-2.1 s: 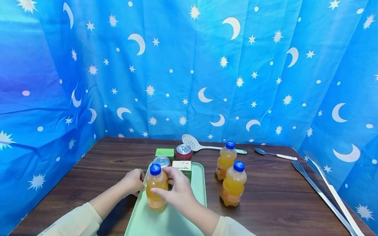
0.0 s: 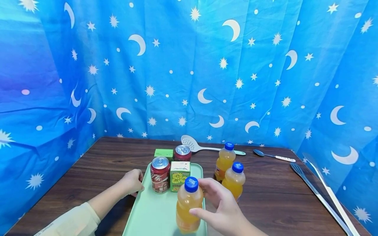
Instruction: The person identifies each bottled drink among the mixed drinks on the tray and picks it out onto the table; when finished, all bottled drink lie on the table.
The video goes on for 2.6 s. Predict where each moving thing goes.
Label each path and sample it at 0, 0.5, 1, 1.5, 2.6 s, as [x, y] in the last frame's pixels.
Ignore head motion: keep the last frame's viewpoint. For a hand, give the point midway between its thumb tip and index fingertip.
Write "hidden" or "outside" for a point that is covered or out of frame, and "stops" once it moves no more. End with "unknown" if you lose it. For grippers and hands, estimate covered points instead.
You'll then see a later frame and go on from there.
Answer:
orange drink bottle with blue cap: [189, 206] [204, 211] [220, 212] [232, 213] hidden
right hand: [195, 193] [210, 197] [226, 198] [237, 200] unknown

